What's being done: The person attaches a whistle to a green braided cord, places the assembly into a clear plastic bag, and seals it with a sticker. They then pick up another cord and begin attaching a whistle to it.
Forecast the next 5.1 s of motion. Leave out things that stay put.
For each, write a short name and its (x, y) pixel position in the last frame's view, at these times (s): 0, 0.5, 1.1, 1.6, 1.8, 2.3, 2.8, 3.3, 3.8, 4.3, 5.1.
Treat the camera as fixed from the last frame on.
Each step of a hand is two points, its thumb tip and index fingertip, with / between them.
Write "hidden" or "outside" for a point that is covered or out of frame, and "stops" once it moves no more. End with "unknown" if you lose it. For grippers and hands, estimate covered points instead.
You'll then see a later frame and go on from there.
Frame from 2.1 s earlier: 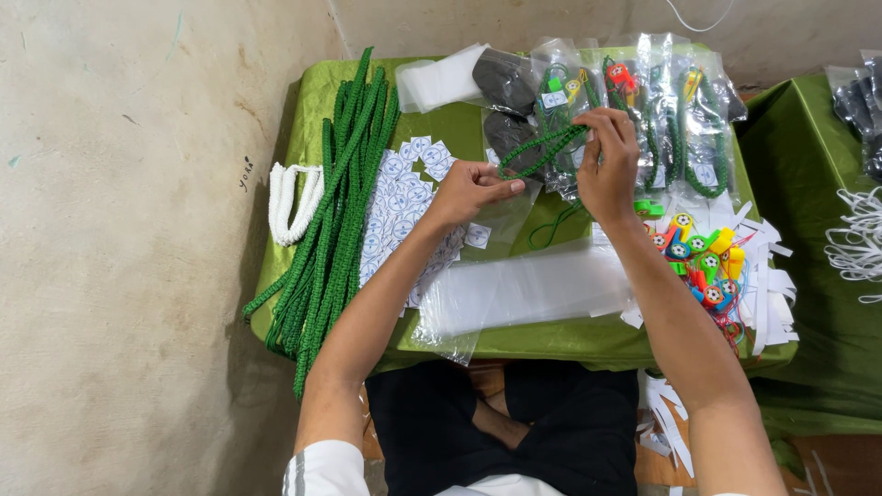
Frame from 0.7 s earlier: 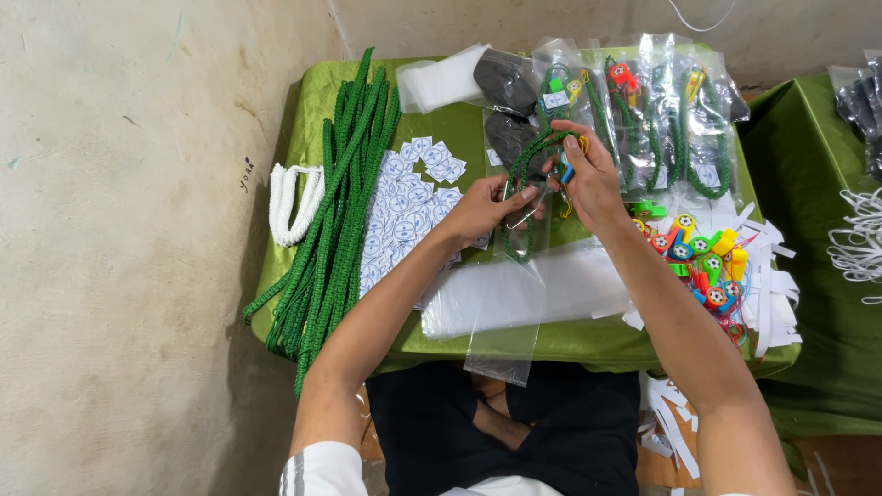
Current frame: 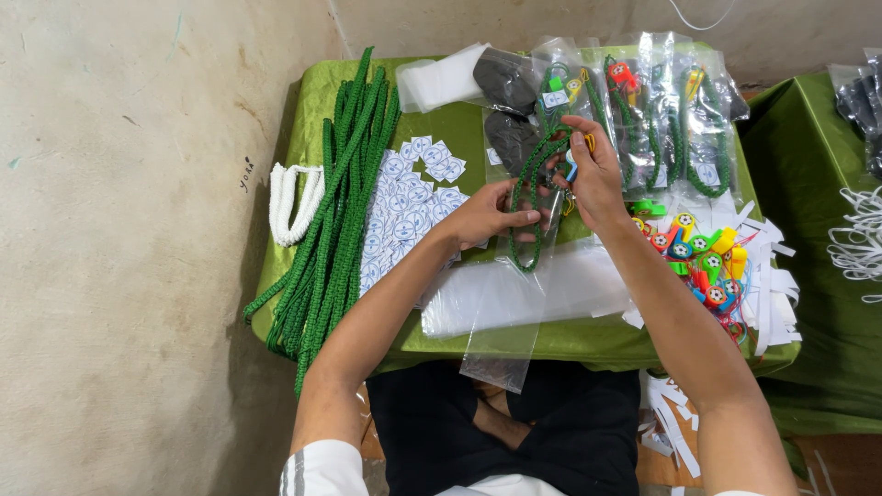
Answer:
green braided cord: (528, 207) (522, 238) (522, 251) stops
blue soccer ball whistle: (572, 167) (566, 178) (558, 163) (540, 164) (532, 166) (529, 171) (530, 170) (526, 171) (530, 167) (525, 169) (517, 180)
clear plastic bag: (511, 287) (517, 287) (521, 286) (522, 285) (523, 285) (528, 289) (529, 285) stops
left hand: (544, 218)/(546, 198) (539, 208)/(538, 191) (539, 216)/(538, 175) (542, 222)/(533, 164) (543, 222)/(535, 166) (527, 218)/(523, 166) (538, 219)/(529, 141) (539, 226)/(509, 139) (530, 195)/(509, 136) (537, 209)/(501, 136) (532, 204)/(493, 139)
right hand: (578, 137)/(565, 125) (556, 152)/(544, 161) (570, 177)/(545, 138) (538, 174)/(546, 156) (534, 175)/(548, 167) (535, 173)/(547, 164) (534, 171)/(542, 160) (531, 171)/(539, 163) (538, 165)/(542, 159) (534, 165)/(539, 159) (528, 171)/(530, 182)

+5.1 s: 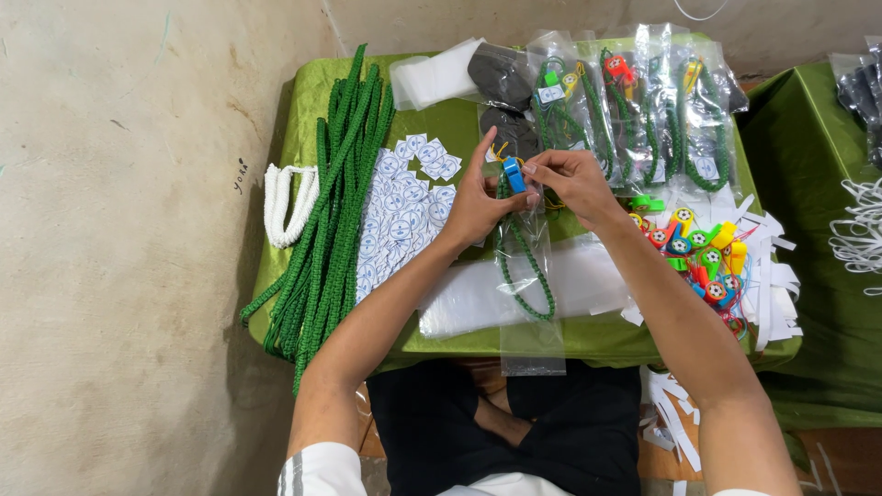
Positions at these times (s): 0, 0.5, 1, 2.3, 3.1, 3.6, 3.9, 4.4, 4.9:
green braided cord: (521, 249) (522, 250) (526, 273) (542, 173) (534, 179) (532, 162) stops
blue soccer ball whistle: (514, 176) (521, 172) (536, 207) (561, 134) (547, 163) (559, 146) (564, 145) stops
clear plastic bag: (526, 276) (526, 274) (527, 272) (559, 149) (550, 158) (553, 145) stops
left hand: (529, 200)/(490, 134) (528, 186)/(493, 127) (516, 180)/(490, 134) (546, 217)/(555, 186) (549, 203)/(545, 208) (540, 204)/(555, 190) stops
right hand: (525, 167)/(527, 178) (537, 155)/(532, 161) (531, 160)/(530, 181) (569, 77)/(560, 87) (563, 148)/(520, 92) (613, 28)/(601, 12) (636, 13)/outside (604, 24)/(611, 29) (613, 70)/(591, 3)

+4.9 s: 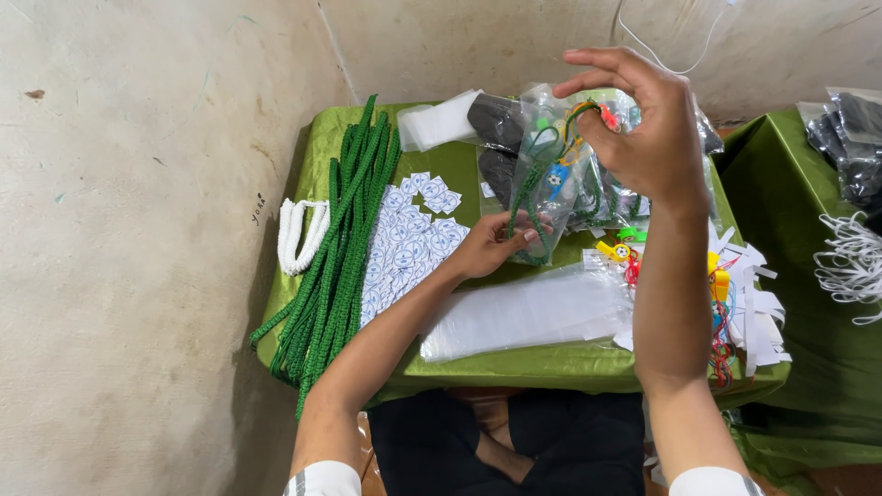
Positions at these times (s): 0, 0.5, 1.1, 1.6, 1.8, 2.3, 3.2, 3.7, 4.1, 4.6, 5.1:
green braided cord: (529, 196) (529, 197) (527, 186) (529, 182) (524, 188) (522, 186) (517, 205) (510, 200) (507, 197) (509, 200) (514, 206)
blue soccer ball whistle: (557, 179) (555, 181) (553, 173) (555, 186) (554, 190) (548, 209) (539, 224) (537, 224) (535, 227) (535, 233) (539, 237)
clear plastic bag: (547, 180) (548, 179) (543, 158) (544, 154) (542, 145) (537, 149) (530, 173) (523, 166) (529, 156) (533, 162) (543, 170)
white label with blue logo: hidden hidden hidden hidden hidden hidden hidden hidden (452, 197) (455, 199) (474, 182)
left hand: (535, 232)/(549, 223) (534, 233)/(549, 219) (532, 232)/(536, 199) (532, 231)/(535, 213) (532, 228)/(536, 207) (529, 228)/(533, 213) (529, 224)/(539, 212) (526, 219)/(533, 210) (524, 217)/(531, 206) (526, 225)/(533, 216) (527, 230)/(531, 226)
right hand: (588, 113)/(566, 60) (573, 108)/(573, 106) (573, 72)/(556, 87) (559, 94)/(553, 107) (568, 78)/(558, 94) (559, 79)/(548, 98) (565, 69)/(557, 62) (458, 182)/(459, 178) (445, 206)/(443, 184) (444, 209)/(447, 187) (461, 191)/(457, 182)

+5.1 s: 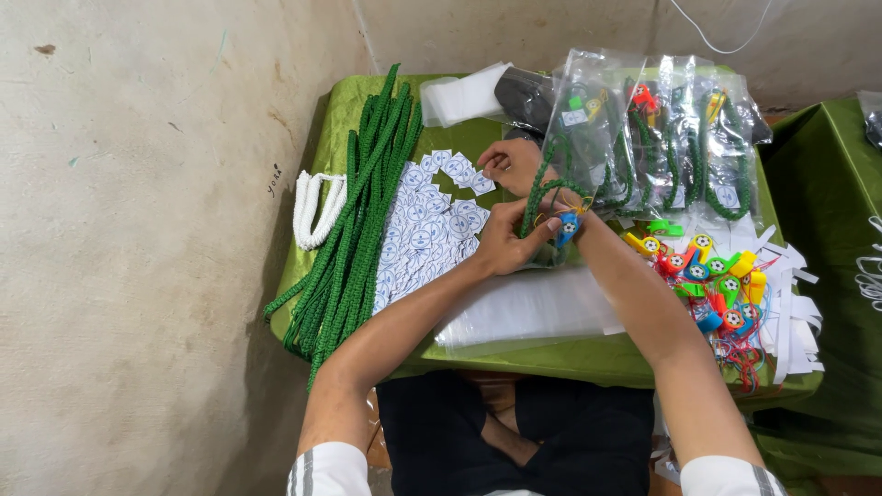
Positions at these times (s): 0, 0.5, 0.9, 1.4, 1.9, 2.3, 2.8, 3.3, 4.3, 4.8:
green braided cord: (544, 193) (546, 194) (548, 192) (545, 193) (544, 198) (543, 194) (541, 191) (539, 191) (528, 207) (527, 214)
blue soccer ball whistle: (568, 227) (566, 230) (567, 229) (566, 226) (565, 226) (563, 223) (561, 221) (561, 218) (550, 221) (549, 222)
clear plastic bag: (579, 156) (576, 163) (577, 162) (576, 162) (575, 166) (571, 162) (569, 159) (564, 165) (545, 182) (540, 178)
white label with blue logo: (499, 163) (565, 91) (628, 51) (615, 95) (604, 127) (598, 124) (576, 166) (575, 166) (544, 186) (548, 174)
left hand: (556, 219)/(561, 214) (558, 222)/(556, 226) (559, 224)/(565, 211) (557, 224)/(564, 209) (553, 221)/(561, 207) (552, 217)/(559, 205) (550, 215)/(558, 202) (552, 212)/(558, 192) (545, 198)/(542, 190) (523, 179)/(533, 165)
right hand: (485, 172)/(481, 162) (574, 84)/(573, 78) (643, 37)/(651, 29) (634, 74)/(623, 70) (618, 106)/(606, 108) (613, 100)/(601, 97) (610, 75)/(603, 84) (578, 133)/(582, 123) (544, 158)/(552, 155) (544, 150)/(549, 145)

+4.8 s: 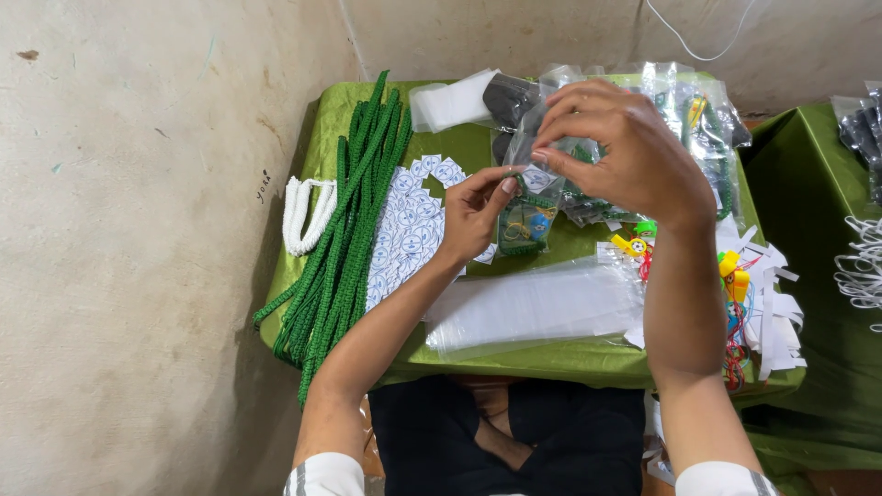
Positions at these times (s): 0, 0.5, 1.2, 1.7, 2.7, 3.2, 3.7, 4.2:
green braided cord: (517, 218) (516, 220) (517, 224) (515, 208) (503, 203) (502, 203) (499, 201) (496, 199)
blue soccer ball whistle: (539, 226) (536, 226) (539, 230) (538, 220) (528, 216) (527, 208) (521, 209) (519, 208)
clear plastic bag: (529, 182) (530, 184) (528, 185) (529, 167) (503, 163) (504, 163) (498, 163) (495, 161)
white label with blue logo: (537, 178) (537, 175) (537, 188) (546, 179) (521, 178) (520, 169) stops
left hand: (512, 183)/(523, 170) (511, 185)/(519, 172) (521, 200)/(519, 184) (526, 205)/(527, 182) (535, 208)/(528, 182) (524, 187)/(511, 180) (469, 149)/(478, 135) (463, 147)/(456, 142)
right hand: (533, 154)/(537, 149) (532, 150)/(538, 147) (535, 148)/(537, 144) (542, 118)/(547, 113) (526, 192)/(522, 168) (529, 162)/(525, 161) (517, 152)/(516, 142) (524, 145)/(515, 129)

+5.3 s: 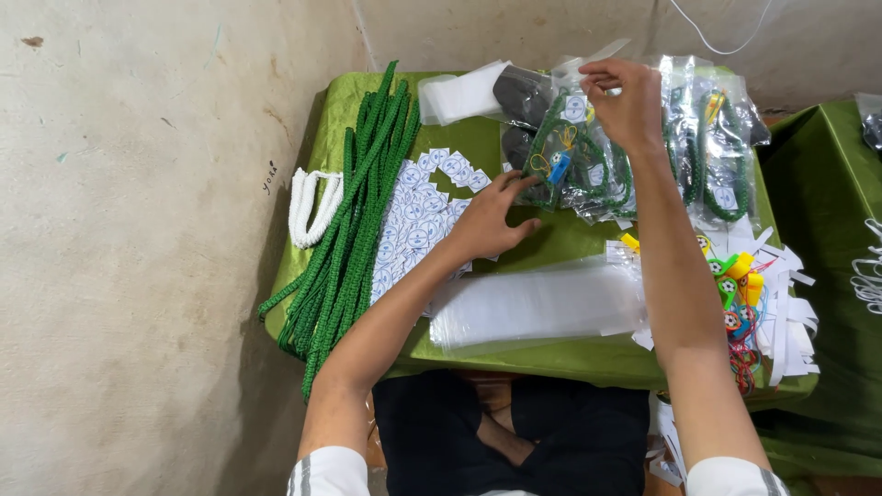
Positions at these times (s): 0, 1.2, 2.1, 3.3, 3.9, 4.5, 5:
white label with blue logo: (575, 107) (567, 126) stops
green braided cord: hidden hidden hidden (446, 300) (545, 376) (563, 353) (561, 332)
left hand: (539, 222)/(537, 177) (531, 215)/(536, 188) (468, 162)/(462, 147) (453, 305)/(449, 291) (536, 419)/(546, 415) (541, 471)/(552, 484) (546, 273)/(536, 247)
right hand: (583, 82)/(580, 69) (639, 66)/(629, 46) (624, 402)/(618, 400) (558, 387)/(541, 364) (560, 325)/(561, 328) (580, 223)/(574, 230) (559, 243)/(566, 234)

